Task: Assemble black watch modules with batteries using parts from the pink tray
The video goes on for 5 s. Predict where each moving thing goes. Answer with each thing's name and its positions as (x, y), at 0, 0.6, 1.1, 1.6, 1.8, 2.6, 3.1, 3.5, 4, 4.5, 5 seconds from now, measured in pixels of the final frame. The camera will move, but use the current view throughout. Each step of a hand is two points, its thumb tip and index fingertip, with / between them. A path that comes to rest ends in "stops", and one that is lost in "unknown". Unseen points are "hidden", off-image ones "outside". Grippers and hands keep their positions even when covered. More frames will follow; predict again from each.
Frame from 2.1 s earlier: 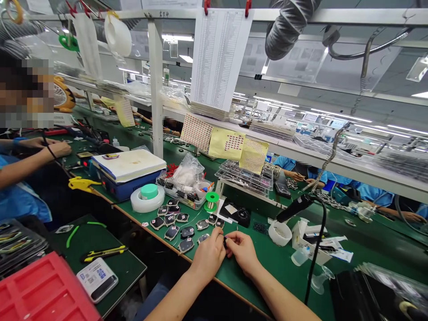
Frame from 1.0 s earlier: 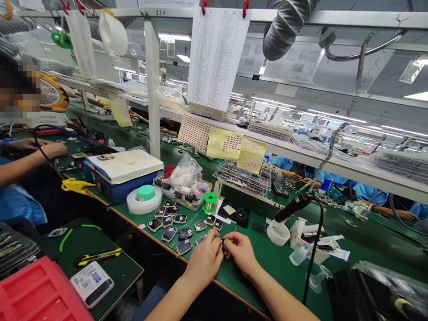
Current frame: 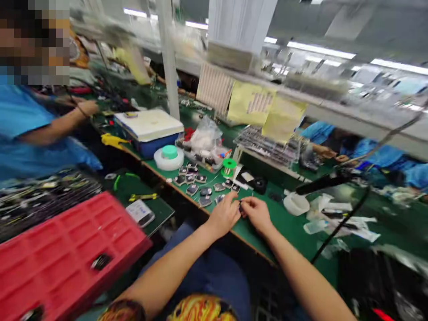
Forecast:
black smartwatch module: (240, 204) (238, 206) (236, 206) (235, 205) (236, 204) (241, 196) (241, 197) (239, 198) stops
left hand: (236, 209)/(239, 207) (232, 213)/(236, 213) (163, 182)/(164, 183) unknown

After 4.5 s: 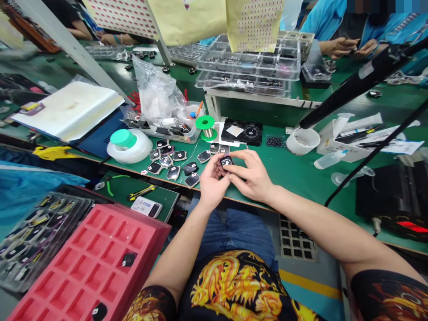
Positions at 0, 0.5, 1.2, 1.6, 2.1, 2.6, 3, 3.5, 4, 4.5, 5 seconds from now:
right hand: (232, 174)/(225, 169) (238, 165)/(231, 163) (239, 165)/(230, 161) (241, 165)/(232, 163) (237, 168)/(230, 170) (240, 166)/(231, 166) (244, 163)/(232, 164) (242, 166)/(231, 167) stops

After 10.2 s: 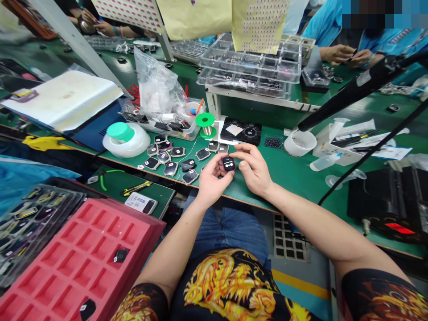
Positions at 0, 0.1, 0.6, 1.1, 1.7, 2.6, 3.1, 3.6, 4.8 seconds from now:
right hand: (239, 163)/(229, 157) (240, 163)/(230, 157) (240, 167)/(230, 169) (244, 161)/(231, 160) (243, 160)/(231, 158) (239, 160)/(230, 162) (242, 158)/(232, 159) (240, 162)/(230, 162) (238, 158)/(230, 163)

